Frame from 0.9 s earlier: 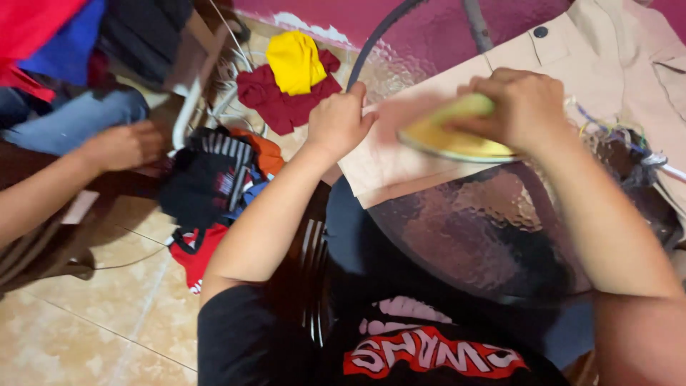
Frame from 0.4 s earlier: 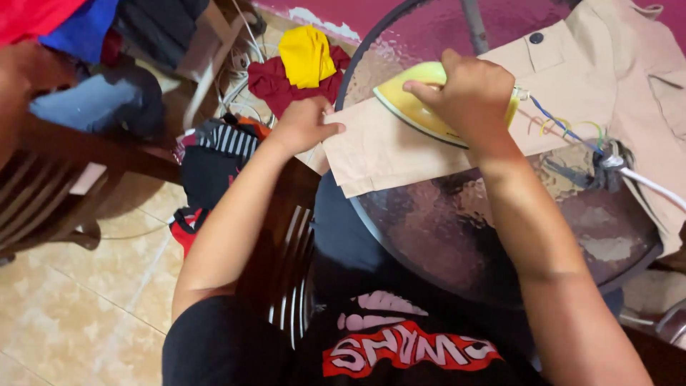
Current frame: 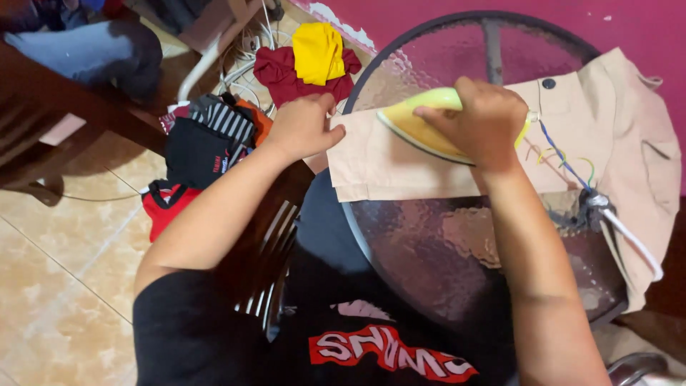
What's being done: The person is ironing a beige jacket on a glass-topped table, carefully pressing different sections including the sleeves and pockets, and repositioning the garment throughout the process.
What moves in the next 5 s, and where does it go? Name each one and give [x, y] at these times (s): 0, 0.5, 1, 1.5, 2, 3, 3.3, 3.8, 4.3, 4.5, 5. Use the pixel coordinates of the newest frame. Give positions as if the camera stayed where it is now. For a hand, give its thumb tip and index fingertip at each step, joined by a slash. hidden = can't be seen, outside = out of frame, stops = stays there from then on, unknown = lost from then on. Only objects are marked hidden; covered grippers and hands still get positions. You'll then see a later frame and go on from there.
yellow clothes iron: [450, 127] [446, 144] [448, 133] [431, 141] [453, 143] [434, 148] [434, 144] [474, 119] [498, 141] [480, 162] [395, 123]
beige jacket: [552, 139] [549, 134] [544, 135] [539, 134] [538, 149] [546, 141] [533, 134] [516, 143] [537, 148] [542, 143] [536, 145]
left hand: [343, 129]/[330, 118] [340, 127]/[331, 124] [344, 126]/[338, 121] [345, 131]/[341, 124] [346, 133]/[339, 128] [334, 142]/[342, 118] [333, 147]/[337, 115] [336, 140]/[337, 114] [340, 127]/[335, 111] [337, 126]/[341, 113] [328, 92]/[332, 100]
right hand: [417, 114]/[462, 109] [420, 148]/[447, 117] [414, 130]/[452, 114] [399, 134]/[437, 116] [413, 148]/[450, 126] [403, 153]/[430, 126] [412, 140]/[445, 121] [449, 91]/[506, 98] [476, 119]/[522, 118] [457, 149]/[489, 129] [360, 110]/[406, 99]

